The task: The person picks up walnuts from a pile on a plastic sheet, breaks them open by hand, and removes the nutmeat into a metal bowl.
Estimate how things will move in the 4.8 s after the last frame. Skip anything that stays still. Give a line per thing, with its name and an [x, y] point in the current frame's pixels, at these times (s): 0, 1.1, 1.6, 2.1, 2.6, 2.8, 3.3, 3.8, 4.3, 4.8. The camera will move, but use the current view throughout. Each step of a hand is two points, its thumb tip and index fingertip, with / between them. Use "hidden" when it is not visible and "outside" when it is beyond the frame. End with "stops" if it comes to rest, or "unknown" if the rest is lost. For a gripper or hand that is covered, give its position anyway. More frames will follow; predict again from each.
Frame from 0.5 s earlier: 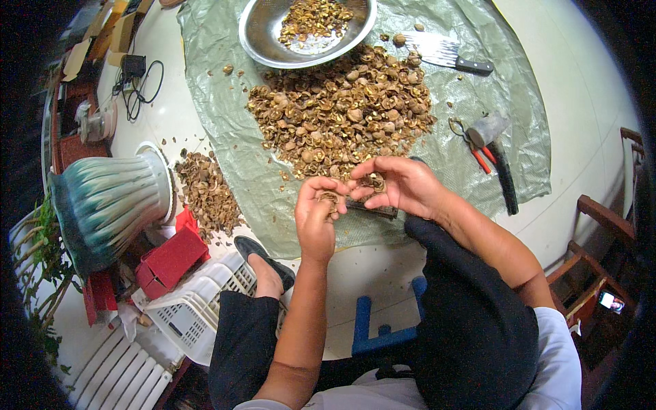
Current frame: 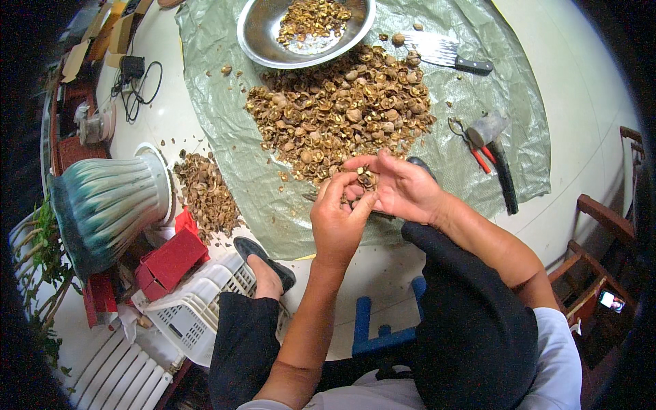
cracked walnut piece: [366, 178] [357, 184] [357, 184] [358, 183] [359, 186] [353, 183] [352, 190] [356, 187] [353, 194] [355, 194]
handful of walnut shell fragments: [345, 203] [338, 200] [337, 202] [340, 201] [341, 204] [343, 206] [347, 211] [350, 215] [354, 216] [358, 214]
left hand: [367, 193]/[357, 182] [356, 192]/[350, 177] [353, 191]/[350, 179] [358, 190]/[355, 169] [359, 191]/[358, 173] [342, 187]/[351, 176] [338, 184]/[354, 178] [343, 187]/[358, 183] [334, 184]/[366, 186] [339, 188]/[367, 200]
right hand: [380, 151]/[347, 166] [366, 180]/[361, 178] [365, 181]/[361, 177] [368, 176]/[362, 184] [369, 181]/[357, 180] [368, 180]/[354, 171] [362, 195]/[359, 184] [361, 197]/[353, 180] [363, 198]/[351, 183] [366, 187]/[354, 184]

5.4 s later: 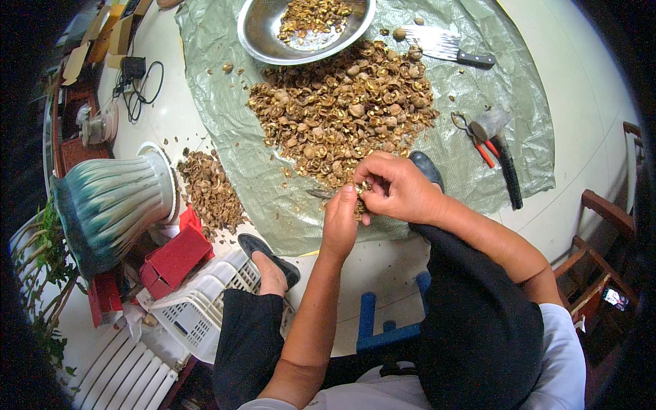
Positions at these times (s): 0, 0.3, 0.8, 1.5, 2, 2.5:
right hand: [367, 193]/[363, 181] [370, 189]/[363, 175] [367, 178]/[359, 178] [366, 191]/[360, 188] stops

